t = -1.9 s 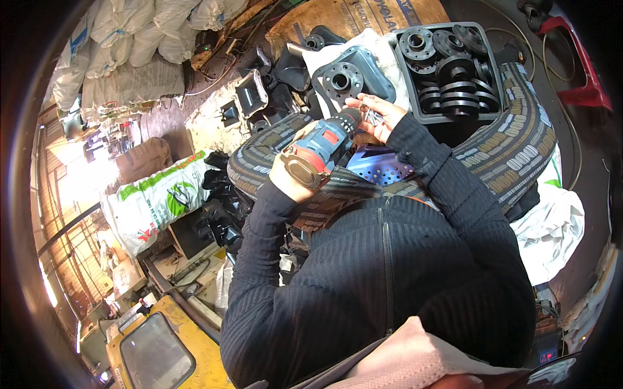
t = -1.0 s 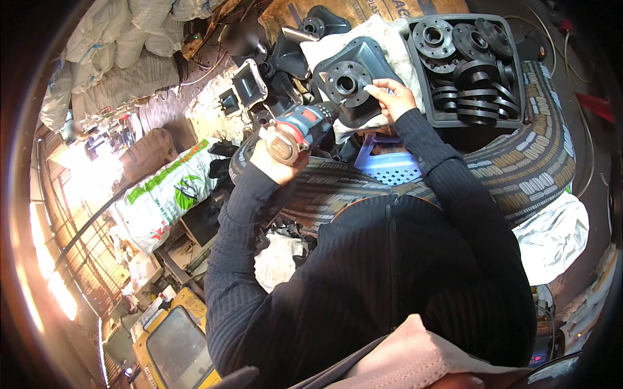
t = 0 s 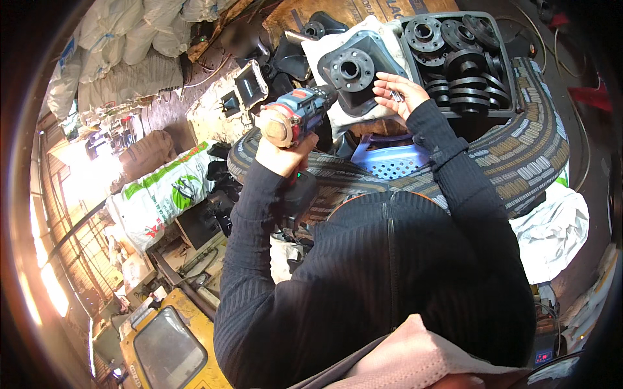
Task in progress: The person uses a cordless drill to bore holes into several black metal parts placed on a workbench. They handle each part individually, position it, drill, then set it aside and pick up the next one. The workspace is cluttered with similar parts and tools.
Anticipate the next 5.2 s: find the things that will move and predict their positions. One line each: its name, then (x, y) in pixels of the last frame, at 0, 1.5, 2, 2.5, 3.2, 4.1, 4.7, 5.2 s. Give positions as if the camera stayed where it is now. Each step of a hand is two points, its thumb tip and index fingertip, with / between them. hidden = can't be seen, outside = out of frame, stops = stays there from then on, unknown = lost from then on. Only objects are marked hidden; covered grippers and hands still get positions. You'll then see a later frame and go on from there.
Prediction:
blue and red cordless drill: (295, 115) (310, 142) (305, 137) (310, 104) (320, 102) (342, 207) (334, 207) (334, 207)
black square horn with round flange: (358, 72) (358, 72) (358, 72) (360, 68) (358, 69) (357, 85) (220, 90) (250, 86)
handful of small screws: (396, 95) (387, 111) (387, 109) hidden hidden hidden hidden hidden
left hand: (313, 140)/(307, 116) (325, 170)/(322, 153) (319, 171)/(315, 141) (326, 127)/(316, 103) (316, 109)/(326, 95) (330, 225)/(322, 184) (210, 111)/(216, 113) (275, 109)/(277, 109)
right hand: (389, 81)/(378, 76) (370, 97)/(364, 95) (374, 94)/(363, 93) (367, 86)/(369, 87) (358, 92)/(366, 98) (367, 84)/(378, 90) (389, 72)/(377, 71) (454, 97)/(442, 78)

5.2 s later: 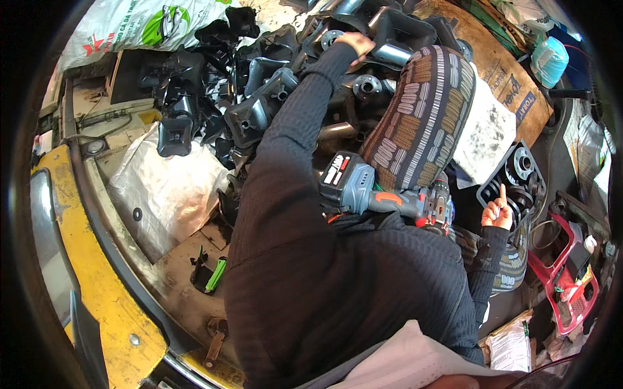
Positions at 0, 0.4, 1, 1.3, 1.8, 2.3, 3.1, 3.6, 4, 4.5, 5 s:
blue and red cordless drill: (394, 201) (394, 201) (394, 201) (394, 201) (394, 201) (394, 201) (394, 201) (398, 194) (455, 172) (470, 170) (463, 175)
black square horn: hidden (335, 106) (340, 125) (362, 7) (476, 133) stops
round black flange with holes: (536, 190) (536, 190) (536, 190) (536, 190) (536, 190) (532, 181) (482, 133) (487, 134) (494, 141) stops
left hand: (370, 50)/(363, 50) (325, 117)/(320, 93) (338, 115)/(331, 103) (345, 39)/(343, 19) (471, 159)/(491, 151) (444, 137)/(454, 111) (404, 176)/(422, 148) (391, 214)/(406, 166) (448, 206)/(465, 171) (461, 204)/(460, 187) (450, 205)/(452, 187)
right hand: (503, 203)/(500, 182) (499, 196)/(494, 179) (496, 204)/(493, 189) (495, 186)/(488, 173) (531, 203)/(533, 198) (525, 190)/(535, 185) (476, 153)/(484, 136) (472, 147)/(484, 133) (496, 174)/(491, 155) (488, 183)/(483, 156) (480, 202)/(473, 168)

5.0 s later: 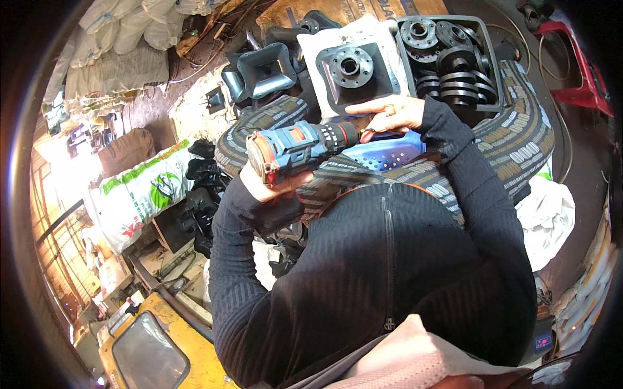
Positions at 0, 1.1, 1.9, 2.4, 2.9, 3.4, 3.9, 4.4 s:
blue and red cordless drill: (300, 146) (280, 78) (283, 63) (278, 61) (293, 60) (296, 145) (319, 188) (319, 188)
round black flange with holes: (350, 67) (341, 75) (339, 72) (337, 74) (342, 78) (347, 70) (352, 71) (359, 73)
left hand: (307, 176)/(306, 161) (298, 96)/(290, 63) (302, 87)/(291, 64) (286, 84)/(288, 63) (302, 77)/(306, 47) (301, 167)/(294, 137) (350, 102)/(330, 48) (361, 92)/(366, 52)
right hand: (378, 128)/(352, 110) (356, 71)/(360, 75) (353, 68)/(358, 75) (352, 68)/(358, 75) (356, 75)/(364, 84) (372, 73)/(367, 74) (371, 87)/(372, 73) (375, 88)/(376, 75)

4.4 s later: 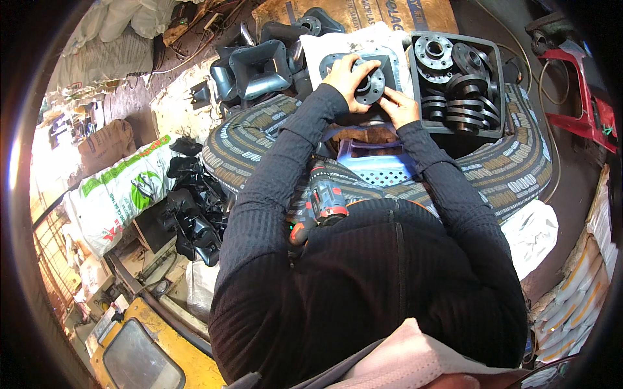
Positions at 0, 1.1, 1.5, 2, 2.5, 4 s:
blue and red cordless drill: (321, 202) (325, 198) (316, 171) (327, 157) (335, 159) (347, 107)
round black flange with holes: (366, 84) (361, 81) (361, 81) (361, 81) (361, 81) (350, 88)
handful of small screws: hidden (408, 110) (391, 123) (389, 128) (380, 128) hidden
left hand: (366, 105)/(378, 64) (322, 219)/(303, 176) (332, 193)/(325, 149) (341, 180)/(340, 153) (341, 175)/(338, 137) (339, 132)/(342, 98)
right hand: (379, 100)/(381, 86) (406, 91)/(398, 84) (388, 100)/(376, 100) (384, 101)/(366, 102) (373, 103)/(358, 104) (355, 110)/(362, 120)

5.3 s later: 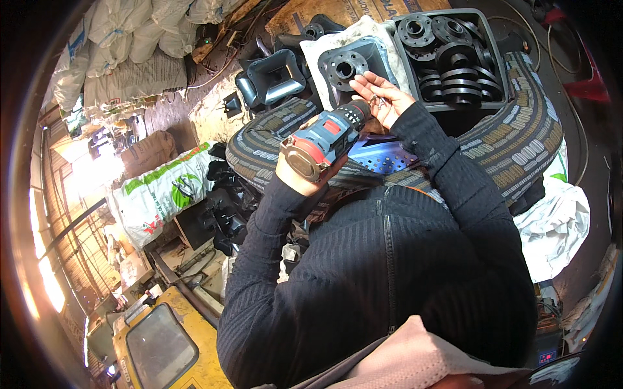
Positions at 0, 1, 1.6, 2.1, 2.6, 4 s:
blue and red cordless drill: (326, 139) (292, 114) (294, 111) (298, 97) (323, 132) (298, 88)
left hand: (342, 159)/(337, 133) (303, 130)/(294, 110) (294, 121)/(304, 105) (308, 123)/(303, 102) (343, 154)/(339, 130) (317, 109)/(304, 88)
right hand: (374, 86)/(365, 75) (367, 75)/(367, 77) (363, 82)/(366, 87) (361, 75)/(365, 80) (383, 74)/(370, 63) (362, 72)/(365, 75)

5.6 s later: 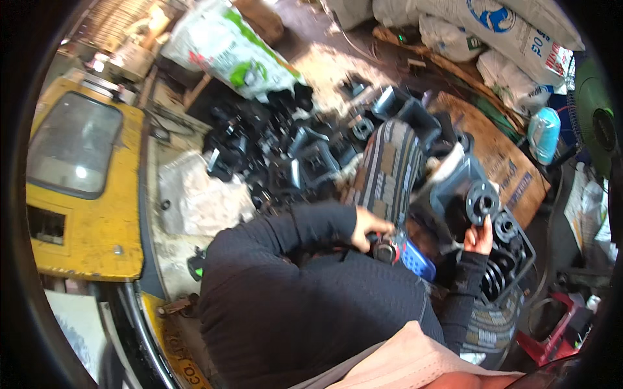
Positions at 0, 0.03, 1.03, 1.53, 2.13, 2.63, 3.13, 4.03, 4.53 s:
blue and red cordless drill: (386, 247) (378, 238) (378, 238) (378, 238) (378, 238) (378, 238) (378, 238) (378, 238) (408, 240)
black square horn: (459, 194) (463, 195) (372, 123) (407, 109) stops
black square horn: hidden hidden (368, 200) (377, 201) (346, 98) (465, 201) stops
round black flange with holes: (505, 228) (505, 228) (505, 228) (505, 228) (505, 228) (505, 228) (506, 222) (465, 197) (467, 197)
handful of small screws: hidden hidden (497, 248) (496, 258) (475, 267) hidden hidden (467, 245) (470, 241)
left hand: (372, 255)/(402, 229) (381, 241)/(404, 210) (384, 137)/(372, 125) (373, 214)/(373, 212) (325, 95)/(327, 94) (457, 201)/(461, 192) (500, 250)/(502, 242) (454, 188)/(449, 184) (388, 244)/(413, 218)
right hand: (488, 225)/(484, 222) (491, 223)/(488, 218) (498, 233)/(503, 217) (496, 247)/(499, 230) (487, 250)/(486, 243) (481, 262)/(483, 254) (469, 252)/(472, 245) (474, 231)/(475, 222) (480, 231)/(475, 217)

